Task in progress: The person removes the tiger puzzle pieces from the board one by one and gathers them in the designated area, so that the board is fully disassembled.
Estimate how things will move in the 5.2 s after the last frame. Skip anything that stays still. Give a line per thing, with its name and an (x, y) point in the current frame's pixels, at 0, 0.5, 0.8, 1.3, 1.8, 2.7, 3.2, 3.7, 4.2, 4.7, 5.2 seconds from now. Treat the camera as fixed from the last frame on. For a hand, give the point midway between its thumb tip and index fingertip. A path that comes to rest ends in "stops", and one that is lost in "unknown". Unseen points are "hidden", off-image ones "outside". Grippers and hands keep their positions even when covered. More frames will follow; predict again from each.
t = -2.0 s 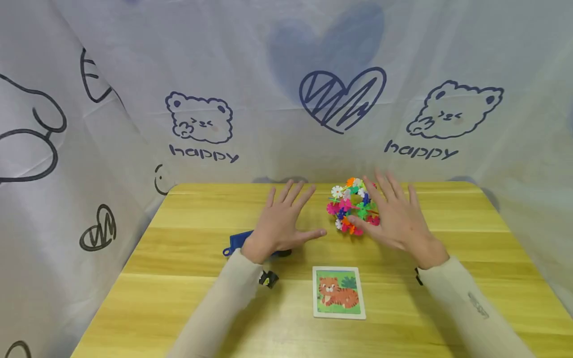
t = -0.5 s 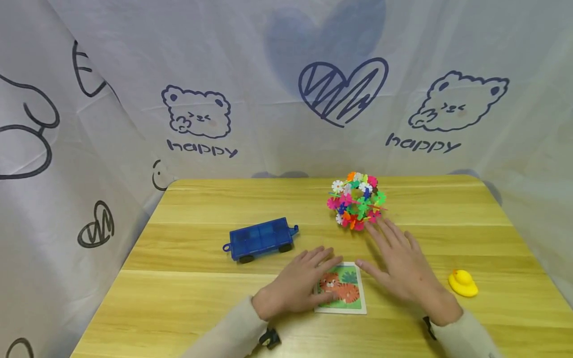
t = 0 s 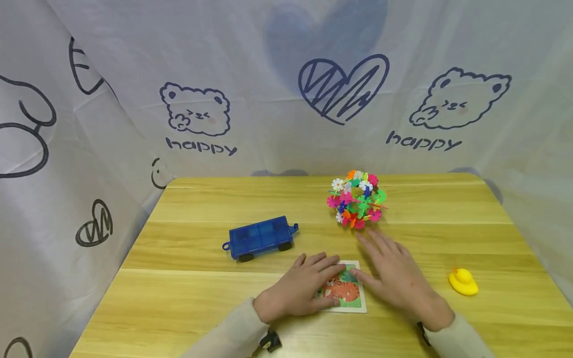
left hand: (338, 276) (338, 280) (338, 281) (338, 285) (336, 289) stops
right hand: (349, 247) (345, 261) (345, 269) stops

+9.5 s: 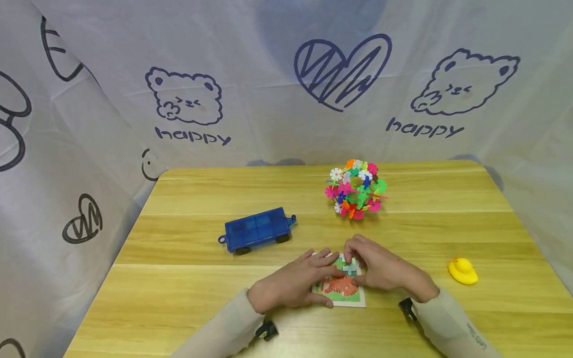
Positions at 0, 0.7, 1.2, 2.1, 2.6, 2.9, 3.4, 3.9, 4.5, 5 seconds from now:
green puzzle piece with teal leaves: (349, 267) (350, 266) (366, 251) (375, 250) (375, 250) (372, 249) stops
right hand: (346, 267) (346, 256) (360, 242) (367, 234) (369, 248) (365, 246) (361, 245) (347, 262) (343, 273) (345, 273)

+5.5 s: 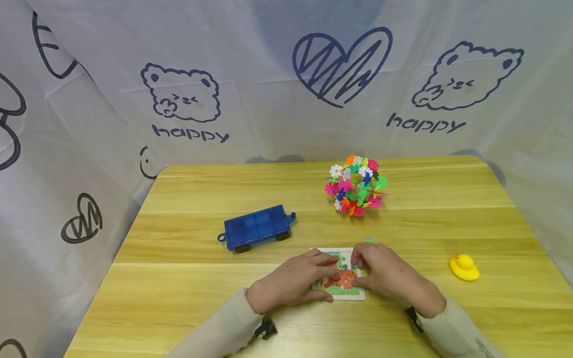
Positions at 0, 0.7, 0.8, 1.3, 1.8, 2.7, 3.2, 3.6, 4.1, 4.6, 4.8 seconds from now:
orange and teal puzzle piece with tiger's back: (349, 275) (350, 274) (350, 273) (374, 246) (386, 241) stops
right hand: (346, 271) (349, 265) (350, 264) (375, 244) (386, 237) (388, 235) (387, 235) (385, 234) (380, 239) (366, 244) (356, 252)

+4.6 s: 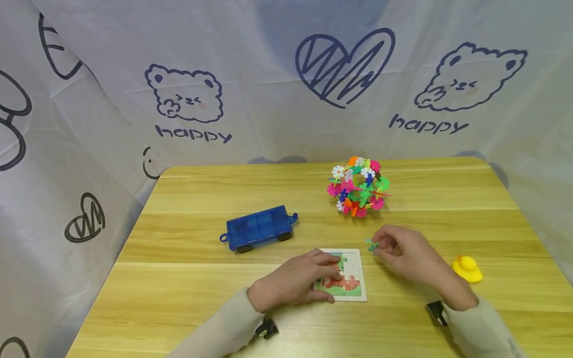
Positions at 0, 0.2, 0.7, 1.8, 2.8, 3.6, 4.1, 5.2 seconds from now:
green and orange corner puzzle piece: (353, 288) (353, 288) (353, 288) (352, 285) (385, 251) (406, 246) (411, 246) (414, 243)
right hand: (368, 245) (358, 253) (342, 271) (343, 268) (378, 238) (395, 232) (399, 229) (386, 239)

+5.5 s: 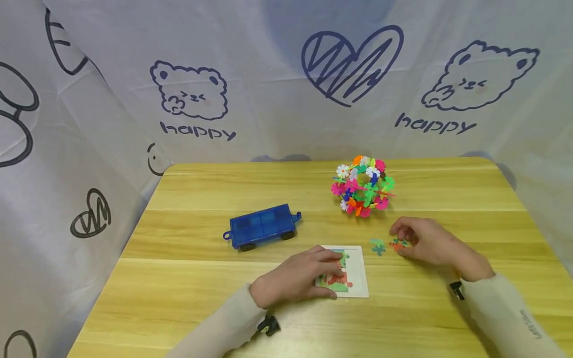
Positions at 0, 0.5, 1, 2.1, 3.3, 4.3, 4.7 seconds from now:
green puzzle piece with orange tiger ear: (344, 258) (344, 258) (344, 258) (338, 257) (367, 256) (384, 267) (382, 266)
right hand: (384, 240) (372, 246) (341, 253) (333, 253) (359, 250) (375, 265) (377, 268)

